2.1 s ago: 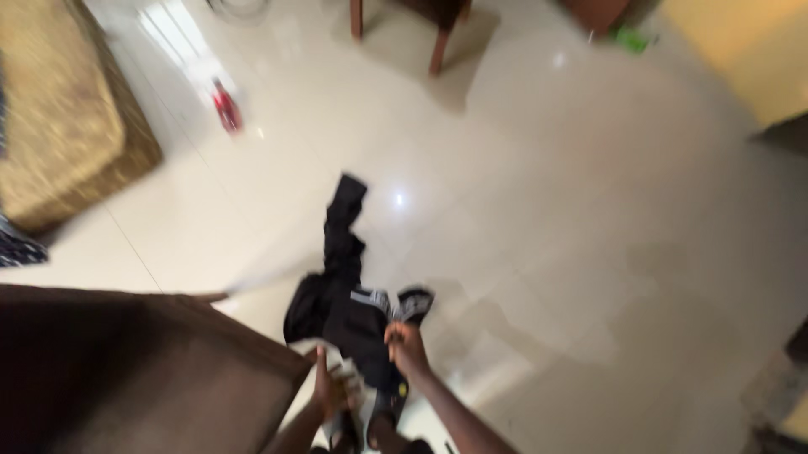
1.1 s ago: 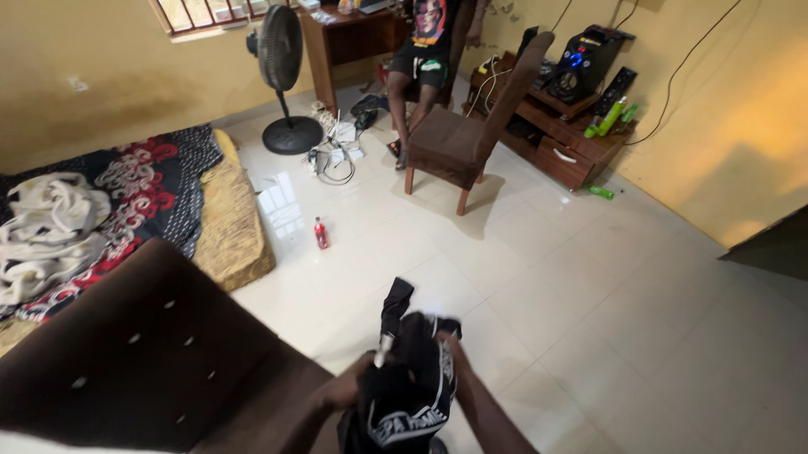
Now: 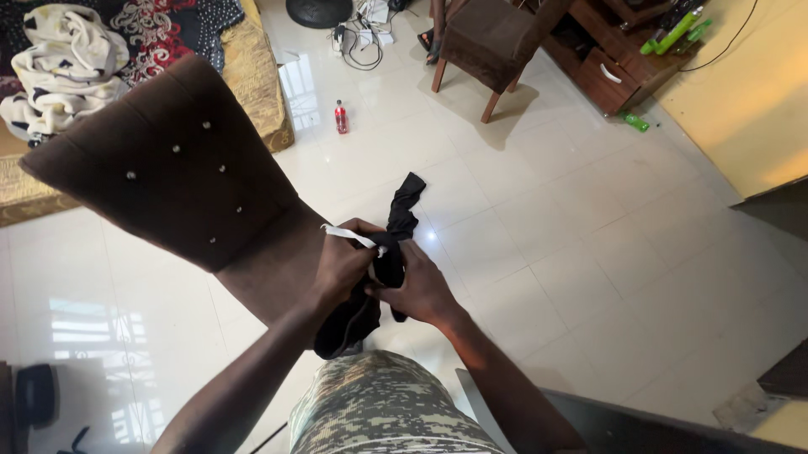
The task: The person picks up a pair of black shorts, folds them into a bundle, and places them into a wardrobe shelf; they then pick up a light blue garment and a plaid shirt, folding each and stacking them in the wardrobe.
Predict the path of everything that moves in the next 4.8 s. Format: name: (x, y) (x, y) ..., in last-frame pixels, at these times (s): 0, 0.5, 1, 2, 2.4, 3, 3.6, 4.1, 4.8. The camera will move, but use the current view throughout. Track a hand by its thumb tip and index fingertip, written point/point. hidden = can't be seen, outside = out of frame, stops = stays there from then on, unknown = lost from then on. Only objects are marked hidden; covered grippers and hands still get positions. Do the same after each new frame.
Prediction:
black shorts with white lettered stripes: (366, 300) (425, 349) (447, 340) (333, 241) (305, 221) (305, 226) (304, 312) outside outside
left hand: (372, 248)/(375, 236) (400, 326)/(389, 302) (385, 364)/(389, 349) (228, 248)/(236, 199) (165, 187)/(172, 183) (148, 213)/(157, 219) (117, 396)/(140, 404) outside outside
right hand: (375, 287)/(385, 255) (443, 317)/(430, 309) (488, 287)/(474, 274) (456, 181)/(446, 173) (466, 184)/(449, 166) (453, 184)/(443, 175) (379, 184)/(372, 162) (316, 293)/(310, 291) outside

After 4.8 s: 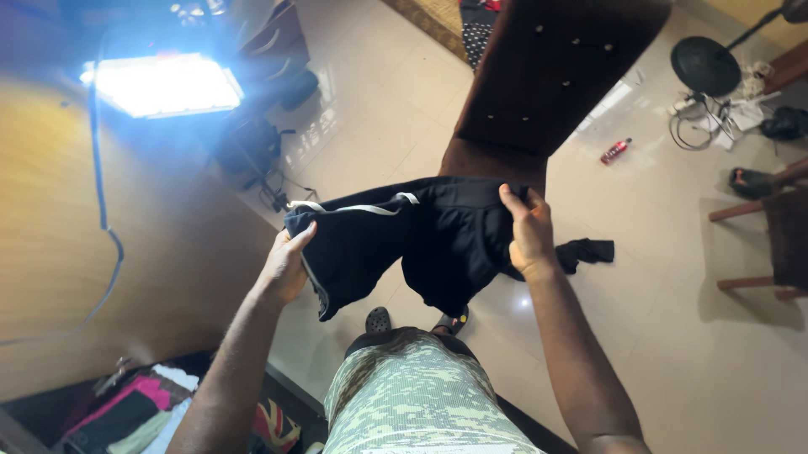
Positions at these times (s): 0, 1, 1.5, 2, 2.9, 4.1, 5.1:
black shorts with white lettered stripes: (410, 233) (387, 256) (405, 301) (333, 344) (322, 299) (339, 296) (347, 306)
left hand: (314, 228)/(323, 225) (409, 291)/(406, 286) (380, 324)/(379, 309) (264, 350)/(261, 322) (318, 349)/(314, 330) (299, 330)/(295, 314) (318, 348)/(283, 295)
right hand: (505, 191)/(502, 190) (442, 304)/(409, 278) (457, 269)/(428, 247) (381, 322)/(379, 294) (336, 259)/(321, 219) (356, 250)/(349, 251) (381, 274)/(371, 246)

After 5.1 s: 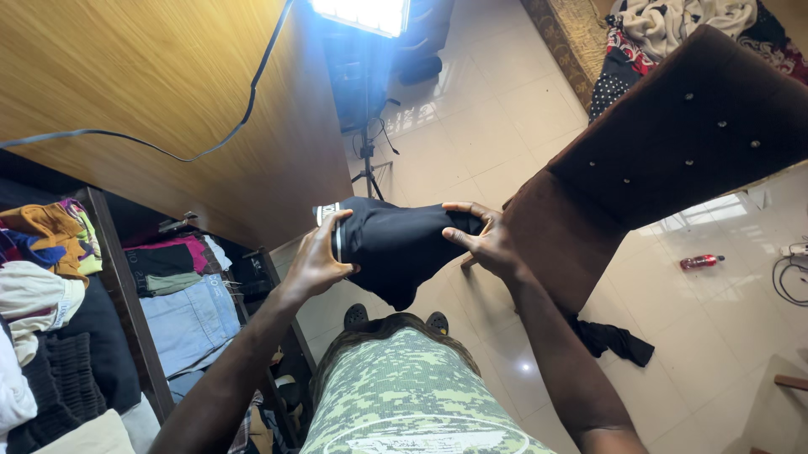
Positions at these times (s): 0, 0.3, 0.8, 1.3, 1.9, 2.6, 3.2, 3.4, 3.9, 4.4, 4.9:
black shorts with white lettered stripes: (398, 246) (399, 252) (411, 245) (445, 254) (413, 240) (380, 235) (373, 230) (368, 234) (384, 265) (436, 236) (376, 264)
left hand: (357, 269)/(351, 210) (337, 256)/(345, 217) (363, 227)/(347, 201) (376, 235)/(394, 226) (368, 262)/(368, 235) (330, 226)/(337, 212) (332, 244)/(331, 198) (332, 240)/(327, 205) (380, 245)/(385, 206) (343, 236)/(338, 210) (305, 236)/(361, 231)
right hand: (442, 232)/(443, 205) (438, 268)/(446, 222) (474, 252)/(485, 233) (561, 237)/(535, 175) (452, 224)/(452, 215) (409, 232)/(453, 171) (429, 241)/(414, 212) (413, 243)/(416, 219) (395, 284)/(392, 231) (446, 227)/(454, 224) (395, 249)/(384, 240)

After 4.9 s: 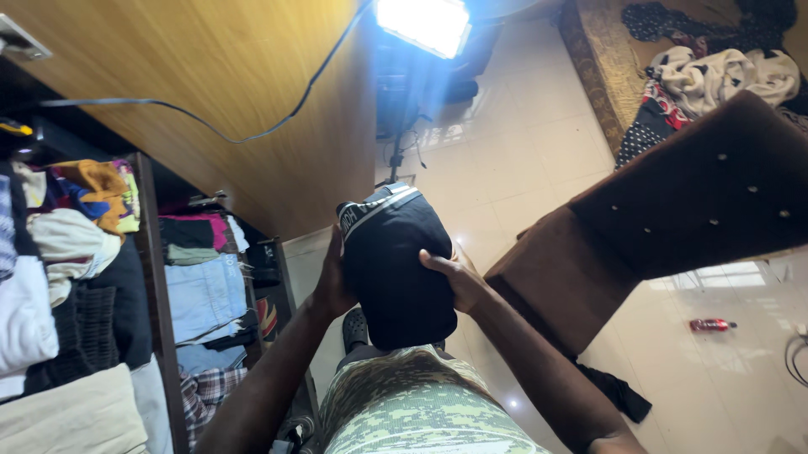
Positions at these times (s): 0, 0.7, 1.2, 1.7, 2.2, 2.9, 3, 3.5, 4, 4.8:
black shorts with white lettered stripes: (396, 267) (343, 264) (377, 264) (431, 282) (378, 281) (240, 344) (229, 354) (212, 367) (168, 342) (130, 335)
left hand: (334, 230)/(386, 235) (314, 259)/(325, 244) (362, 277)/(356, 211) (400, 256)/(384, 240) (393, 340)/(367, 316) (239, 417)/(241, 370) (269, 402)/(218, 386) (223, 419)/(163, 418) outside/(159, 407) (131, 380)/(109, 382)
right hand: (419, 256)/(407, 247) (375, 249)/(387, 225) (405, 291)/(398, 251) (449, 247)/(436, 243) (398, 225)/(369, 240) (265, 279)/(251, 280) (256, 294)/(241, 291) (216, 239)/(198, 266) (204, 264)/(167, 254) (220, 266)/(201, 259)

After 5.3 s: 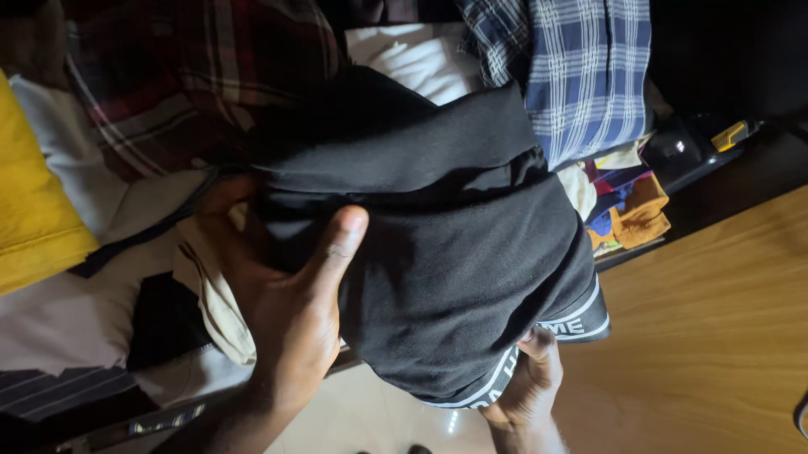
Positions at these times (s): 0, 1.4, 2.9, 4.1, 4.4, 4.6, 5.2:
black shorts with white lettered stripes: (429, 246) (408, 90) (424, 139) (424, 139) (424, 139) hidden hidden
left hand: (356, 216)/(274, 179) (434, 107)/(394, 9) (449, 338)/(433, 219) outside outside outside unknown
right hand: (523, 332)/(495, 295) (423, 49)/outside (486, 292)/(563, 151) outside outside unknown

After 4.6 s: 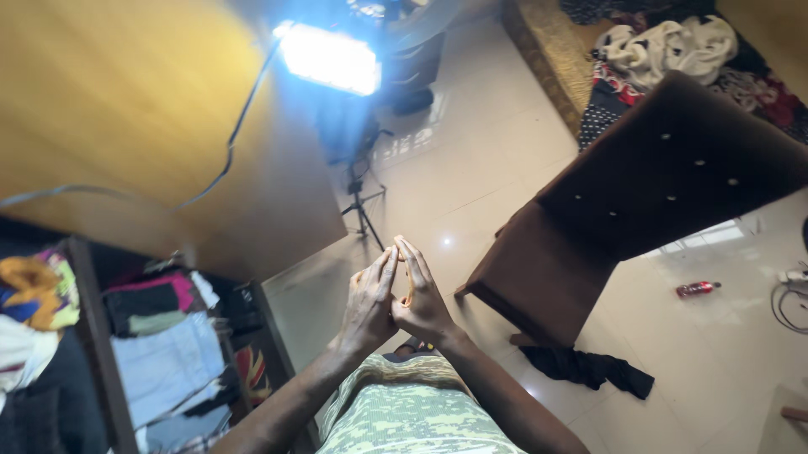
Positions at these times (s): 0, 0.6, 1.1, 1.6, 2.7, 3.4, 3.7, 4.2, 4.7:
left hand: (399, 307)/(393, 250) (486, 258)/(509, 205) (497, 264)/(551, 242) (562, 361)/(613, 352) outside outside outside outside (723, 351)/(721, 348)
right hand: (396, 294)/(399, 238) (490, 248)/(514, 219) (523, 276)/(559, 273) (565, 369)/(610, 386) outside outside outside outside (762, 405)/(763, 399)

